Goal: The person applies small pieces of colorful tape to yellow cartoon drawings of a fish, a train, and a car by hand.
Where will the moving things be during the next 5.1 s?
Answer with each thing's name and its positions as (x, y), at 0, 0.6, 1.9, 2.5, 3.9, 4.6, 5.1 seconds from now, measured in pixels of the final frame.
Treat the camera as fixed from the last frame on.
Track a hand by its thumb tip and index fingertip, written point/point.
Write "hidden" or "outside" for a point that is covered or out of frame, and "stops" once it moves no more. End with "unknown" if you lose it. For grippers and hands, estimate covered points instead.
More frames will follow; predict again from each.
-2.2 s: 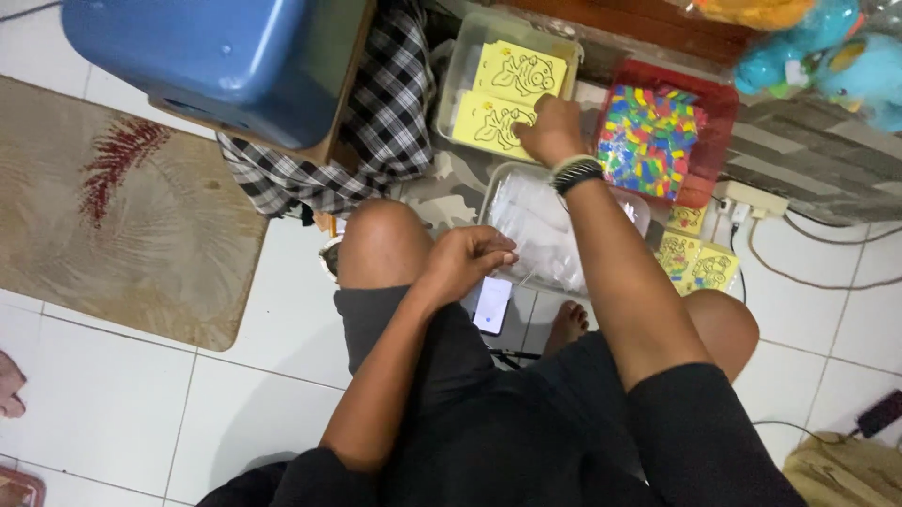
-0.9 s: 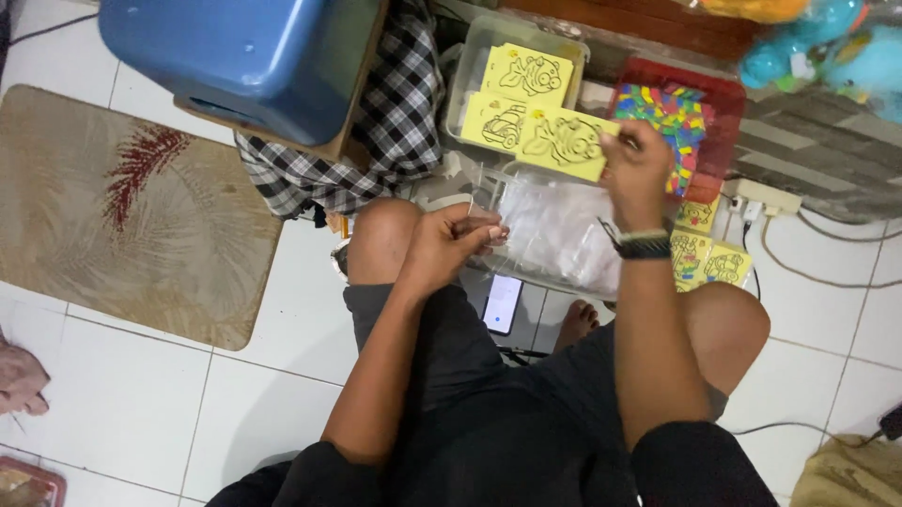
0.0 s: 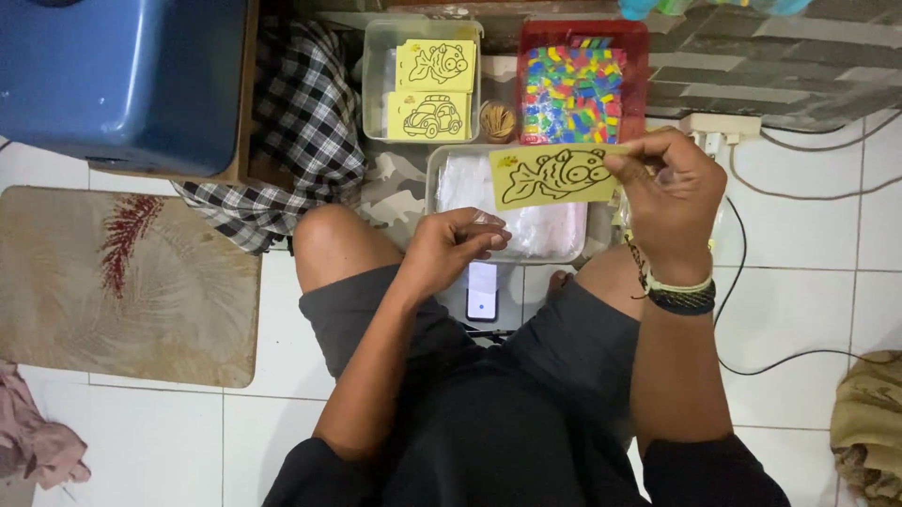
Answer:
yellow fish drawing card: (554, 176) (560, 196) (488, 255) (492, 260) (489, 259) (493, 248) (483, 240)
clear plastic sleeve: (507, 237) (511, 243) (489, 255) (492, 260) (492, 259) (495, 248) (483, 240)
left hand: (496, 241)/(501, 231) (500, 246)/(509, 232) (492, 239)/(495, 227) (490, 243)/(495, 233) (492, 249)/(498, 236) (482, 247)/(486, 234) (474, 237)/(476, 234)
right hand: (604, 159)/(621, 156) (601, 172)/(609, 165) (518, 243)/(519, 226) (559, 201)/(568, 182) (512, 253)/(516, 238) (522, 225)/(523, 223) (600, 115)/(592, 108)

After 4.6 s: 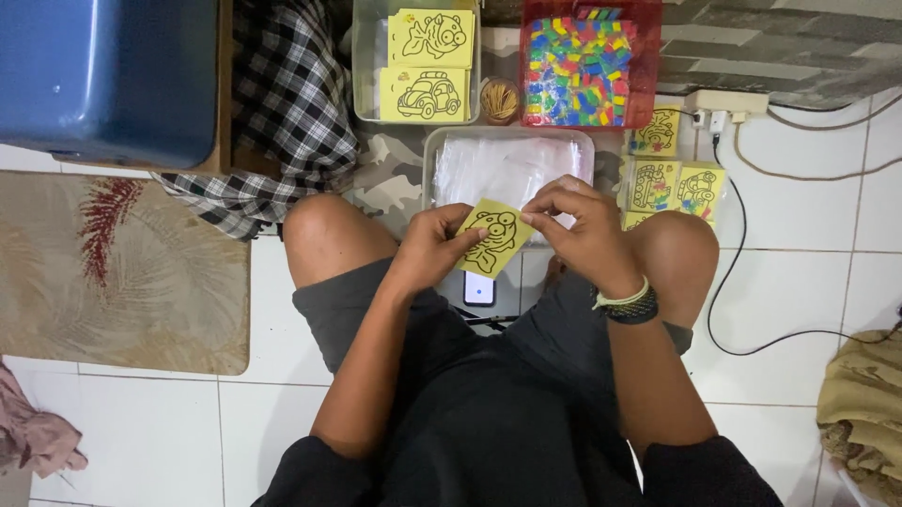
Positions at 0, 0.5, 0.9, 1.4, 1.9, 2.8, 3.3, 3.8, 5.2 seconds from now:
yellow fish drawing card: (493, 238) (482, 230) (481, 225) (475, 227) (474, 221) (496, 237) (492, 236) (496, 228) (440, 234)
clear plastic sleeve: (495, 238) (482, 230) (481, 225) (475, 227) (474, 221) (496, 237) (492, 236) (496, 228) (440, 234)
strip of multicolored pieces: hidden hidden hidden (611, 82) (660, 76) (517, 208) (487, 216) (493, 250) (438, 256)
left hand: (482, 237)/(485, 223) (473, 226)/(475, 223) (471, 220)/(473, 218) (463, 223)/(466, 222) (461, 221)/(461, 218) (483, 240)/(488, 227) (483, 235)/(487, 218) (485, 232)/(488, 211) (428, 233)/(430, 227)
right hand: (524, 215)/(525, 213) (606, 93)/(597, 85) (595, 101)/(589, 91) (612, 88)/(617, 81) (660, 80)/(662, 71) (517, 211)/(518, 200) (508, 216)/(505, 196) (513, 202)/(512, 199) (504, 130)/(498, 118)

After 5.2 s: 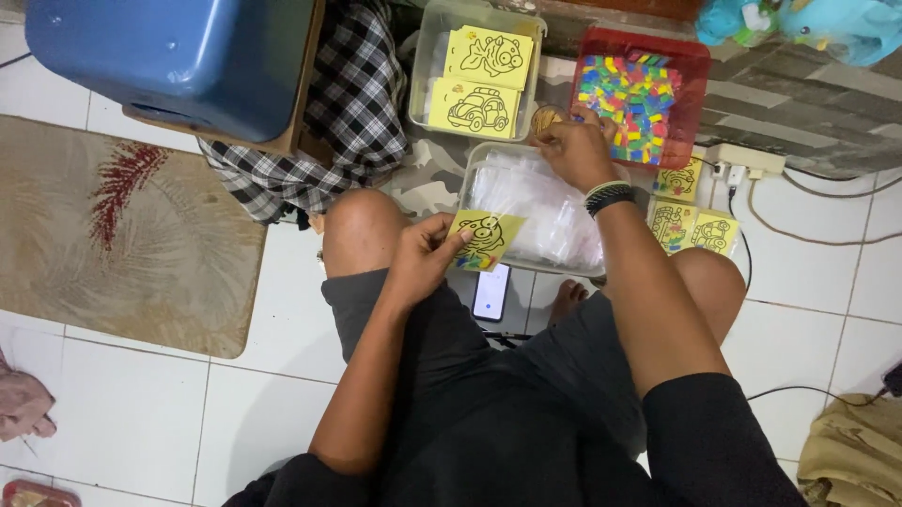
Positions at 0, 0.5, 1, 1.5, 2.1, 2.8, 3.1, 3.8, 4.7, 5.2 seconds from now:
yellow fish drawing card: (482, 239) (483, 238) (487, 237) (516, 240) (530, 252) (542, 249) (557, 237) stops
clear plastic sleeve: (482, 239) (483, 238) (487, 237) (516, 240) (530, 252) (542, 249) (557, 234) stops
strip of multicolored pieces: (476, 261) (476, 259) (479, 258) (506, 259) (516, 269) (527, 274) (534, 267) (549, 251) hidden hidden
thin wooden stick: hidden (558, 128) (567, 116) (639, 175) (587, 222) hidden hidden hidden hidden hidden
left hand: (471, 236)/(472, 231) (468, 234)/(474, 228) (471, 232)/(476, 227) (501, 237)/(504, 229) (514, 248)/(518, 240) (527, 246)/(528, 235) (541, 242)/(547, 222) (547, 221)/(553, 217) (546, 229)/(561, 214) (534, 231)/(546, 215)
right hand: (542, 150)/(538, 138) (556, 131)/(553, 130) (567, 108)/(579, 113) (659, 156)/(654, 175) (591, 212)/(601, 219) (579, 225)/(587, 208) (585, 229)/(589, 227) (583, 219)/(580, 225) (597, 225)/(628, 180) (582, 238)/(584, 231)

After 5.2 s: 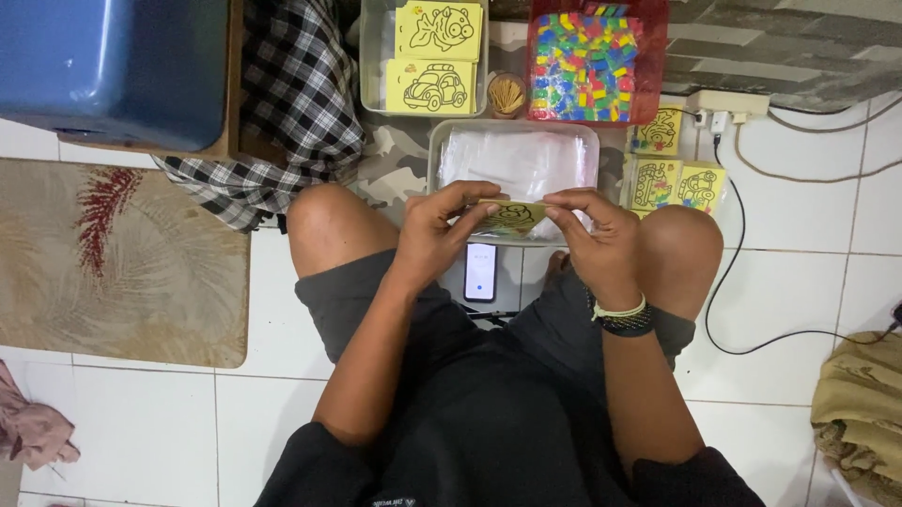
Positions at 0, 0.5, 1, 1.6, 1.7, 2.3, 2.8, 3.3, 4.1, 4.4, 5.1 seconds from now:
yellow fish drawing card: (513, 217) (523, 227) (576, 210) (859, 197) (848, 208) (690, 144) (653, 121) (669, 136) stops
clear plastic sleeve: (516, 214) (523, 227) (576, 210) (859, 197) (848, 208) (690, 144) (653, 121) (669, 136) stops
strip of multicolored pieces: hidden (524, 247) (577, 236) (830, 227) (822, 235) (685, 166) (652, 143) (667, 154) stops
left hand: (489, 208)/(497, 190) (493, 216)/(497, 206) (519, 196)/(519, 182) (517, 220)/(520, 178) (516, 222)/(526, 179) (520, 220)/(521, 177) (531, 208)/(527, 172) (531, 212)/(525, 175) (519, 217)/(524, 188) (525, 197)/(527, 188) (448, 225)/(511, 179)
right hand: (543, 209)/(544, 201) (559, 197)/(559, 199) (578, 202)/(586, 200) (815, 217)/(830, 214) (816, 228)/(828, 226) (686, 151)/(691, 149) (657, 128)/(667, 129) (667, 129)/(681, 121) (707, 245)/(706, 238) (799, 223)/(794, 217) (554, 213)/(553, 213)

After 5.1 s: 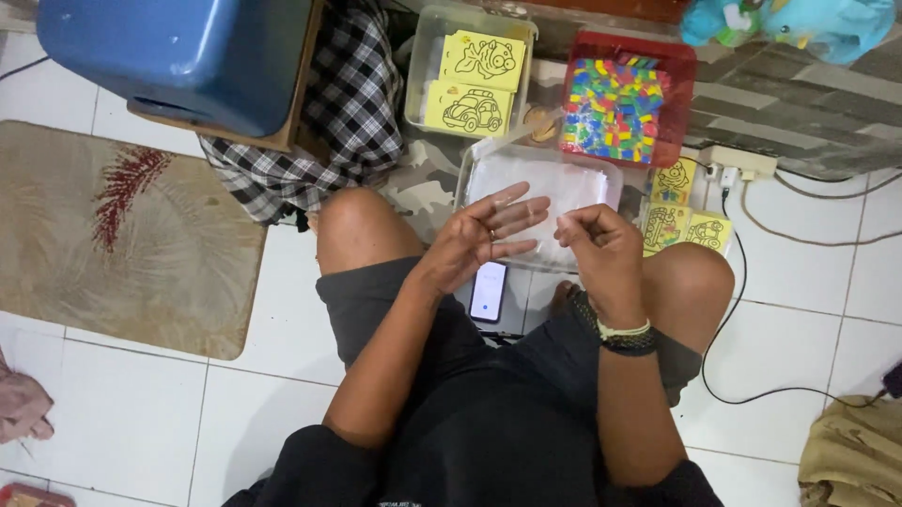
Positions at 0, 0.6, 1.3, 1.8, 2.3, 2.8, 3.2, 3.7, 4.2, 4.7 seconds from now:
clear plastic sleeve: (519, 190) (539, 228) (549, 237) (520, 293) (545, 252) (551, 252) (540, 243) (480, 220) (455, 218) (458, 213)
yellow fish drawing card: (483, 59) (483, 59) (483, 59) (483, 59) (483, 59) (483, 59) (483, 59) (483, 59) (474, 46) (469, 38)
left hand: (464, 219)/(525, 185) (523, 211)/(527, 197) (530, 240)/(531, 222) (535, 266)/(543, 255) (549, 280)/(558, 224) (526, 242)/(540, 226) (525, 248)/(535, 228) (478, 227)/(480, 206) (454, 221)/(457, 201) (457, 220)/(460, 200)
right hand: (562, 221)/(562, 221) (544, 245)/(568, 211) (577, 232)/(599, 205) (544, 312)/(537, 292) (563, 243)/(577, 249) (566, 262)/(575, 249) (548, 238)/(554, 234) (491, 70)/(488, 58) (480, 67)/(479, 59) (474, 56)/(474, 59)

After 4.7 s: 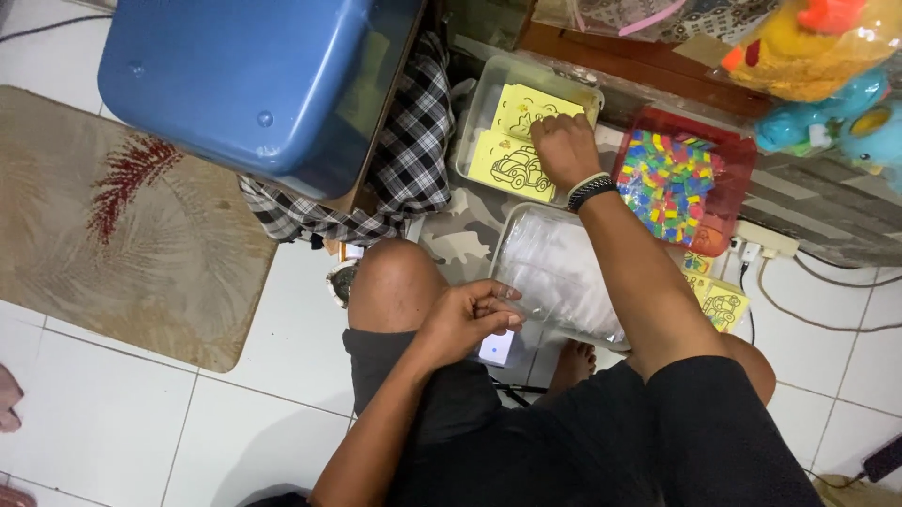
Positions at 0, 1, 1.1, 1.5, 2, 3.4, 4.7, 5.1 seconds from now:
clear plastic sleeve: (516, 313) (579, 335) (596, 342) (639, 379) (619, 364) (561, 377) (554, 333) (578, 345)
yellow fish drawing card: (541, 114) (743, 294) (786, 306) (779, 326) (709, 346) (562, 378) (557, 334) (580, 347)
strip of multicolored pieces: hidden hidden hidden hidden hidden hidden (719, 207) (702, 340)
left hand: (515, 322)/(518, 296) (574, 334)/(574, 307) (583, 340)/(590, 317) (627, 378)/(637, 351) (608, 361)/(617, 334) (555, 367)/(570, 346) (551, 325)/(550, 317) (570, 342)/(577, 324)
right hand: (543, 133)/(541, 135) (747, 326)/(826, 314) (763, 339)/outside (757, 350)/(882, 323) (739, 349)/(775, 322) (597, 362)/(596, 362) (714, 213)/(716, 207) (718, 347)/(736, 342)

